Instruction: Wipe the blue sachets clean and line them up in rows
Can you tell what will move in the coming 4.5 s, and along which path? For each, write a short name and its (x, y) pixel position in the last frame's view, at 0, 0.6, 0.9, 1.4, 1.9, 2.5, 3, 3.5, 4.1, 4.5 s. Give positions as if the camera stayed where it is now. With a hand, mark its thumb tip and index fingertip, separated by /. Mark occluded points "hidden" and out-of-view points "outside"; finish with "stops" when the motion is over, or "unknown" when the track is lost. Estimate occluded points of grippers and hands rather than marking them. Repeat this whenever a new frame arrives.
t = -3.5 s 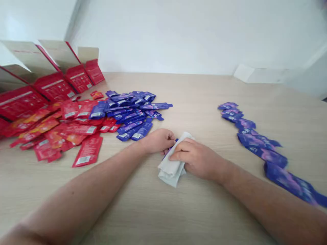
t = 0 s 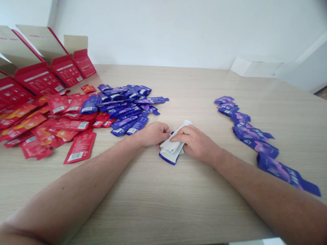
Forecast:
folded white wipe: (173, 144) (174, 143) (166, 166) (192, 118) (190, 120) (188, 122) (179, 137) (175, 142) (168, 153) (172, 145)
blue bottle-shaped sachet: (168, 152) (168, 151) (165, 145) (163, 134) (180, 138) (170, 151) (170, 151) (167, 151) (166, 141) (164, 152)
left hand: (171, 138)/(170, 141) (170, 138)/(170, 140) (171, 138)/(171, 140) (163, 123)/(162, 126) (184, 153)/(181, 149) (176, 149)/(168, 142) (168, 142)/(167, 143) stops
right hand: (181, 145)/(169, 144) (183, 142)/(171, 141) (174, 161)/(163, 161) (197, 121)/(192, 116) (196, 122)/(191, 116) (195, 124)/(188, 117) (191, 133)/(179, 128) (182, 143)/(171, 142) (179, 148)/(167, 149) (181, 143)/(170, 143)

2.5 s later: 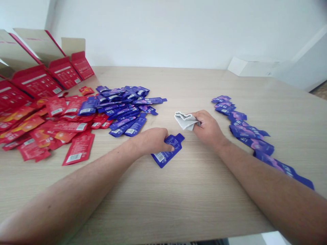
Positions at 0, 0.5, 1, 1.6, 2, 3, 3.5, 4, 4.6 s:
folded white wipe: (185, 121) (176, 136) (172, 141) (166, 152) (169, 144) (162, 167) (169, 150) (168, 151) (172, 143)
blue bottle-shaped sachet: (168, 150) (168, 150) (165, 150) (164, 140) (162, 152) (162, 144) (162, 143) (159, 145) (162, 151)
left hand: (173, 148)/(166, 142) (166, 141)/(165, 143) stops
right hand: (192, 123)/(185, 117) (189, 132)/(176, 127) (180, 142)/(169, 141) (177, 147)/(165, 148) (179, 142)/(167, 142) (170, 159)/(161, 160) (177, 149)/(166, 148) (178, 146)/(166, 146) (180, 143)/(169, 143)

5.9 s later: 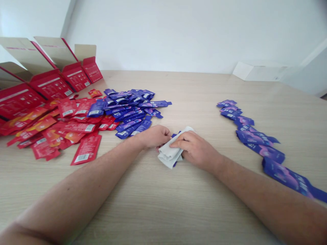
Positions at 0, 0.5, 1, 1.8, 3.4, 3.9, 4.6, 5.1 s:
folded white wipe: (171, 150) (176, 160) (177, 145) (184, 136) hidden hidden (185, 131) (196, 120)
blue bottle-shaped sachet: (175, 148) (166, 150) (167, 155) (152, 124) (141, 125) stops
blue bottle-shaped sachet: (256, 137) (256, 137) (256, 137) (256, 137) (272, 138) (266, 135) (204, 105) (174, 146)
left hand: (171, 141)/(171, 145) (172, 140)/(170, 144) (171, 142)/(171, 145) (151, 116)/(148, 121) (257, 138)/(255, 133) (256, 132)/(255, 129) (203, 101)/(195, 105) (174, 138)/(170, 142)
right hand: (179, 152)/(169, 150) (185, 155)/(175, 156) (186, 145)/(174, 146) (194, 135)/(185, 131) unknown

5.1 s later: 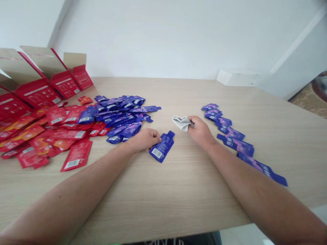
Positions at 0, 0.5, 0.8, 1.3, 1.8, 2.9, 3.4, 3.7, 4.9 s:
folded white wipe: (181, 123) (164, 144) (159, 154) (161, 149) (155, 161) (155, 163) (159, 151) (156, 157) (160, 152)
blue bottle-shaped sachet: (162, 147) (157, 152) (154, 148) (162, 147) (152, 149) (152, 149) (158, 144) (154, 146) (159, 141)
right hand: (188, 125)/(184, 121) (170, 146)/(162, 146) (167, 151)/(159, 152) (167, 150)/(158, 150) (165, 154)/(156, 155) (163, 156)/(156, 157) (167, 151)/(158, 151) (164, 154)/(156, 154) (167, 150)/(158, 150)

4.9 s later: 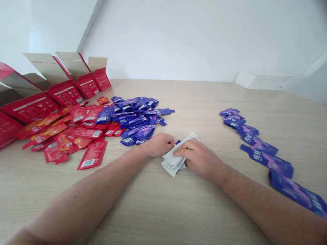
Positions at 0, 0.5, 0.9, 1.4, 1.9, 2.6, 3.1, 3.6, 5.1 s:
folded white wipe: (175, 159) (172, 167) (173, 163) (174, 162) (172, 168) (172, 166) (174, 163) (174, 161) (189, 138)
blue bottle-shaped sachet: (175, 148) (169, 153) (173, 149) (174, 149) (170, 153) (172, 150) (175, 149) (176, 148) (171, 157)
left hand: (176, 147)/(174, 152) (176, 148)/(175, 153) (176, 148)/(174, 153) (176, 148)/(174, 153) (176, 148)/(174, 153) (176, 148)/(175, 153) (176, 148)/(174, 153) (176, 148)/(175, 153) (176, 156)/(169, 149)
right hand: (183, 158)/(173, 157) (182, 161)/(172, 160) (183, 161)/(172, 160) (184, 160)/(172, 160) (182, 163)/(172, 162) (183, 162)/(172, 161) (184, 161)/(173, 160) (184, 161)/(173, 160) (199, 139)/(189, 133)

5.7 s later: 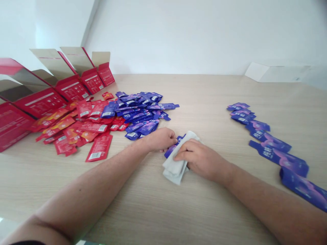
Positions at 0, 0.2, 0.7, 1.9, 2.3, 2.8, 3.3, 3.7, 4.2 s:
folded white wipe: (176, 163) (177, 158) (175, 168) (178, 156) (176, 160) (174, 166) (177, 158) (175, 164) (176, 157)
blue bottle-shaped sachet: (172, 149) (175, 144) (171, 151) (176, 145) (173, 148) (171, 150) (175, 146) (172, 151) (177, 144)

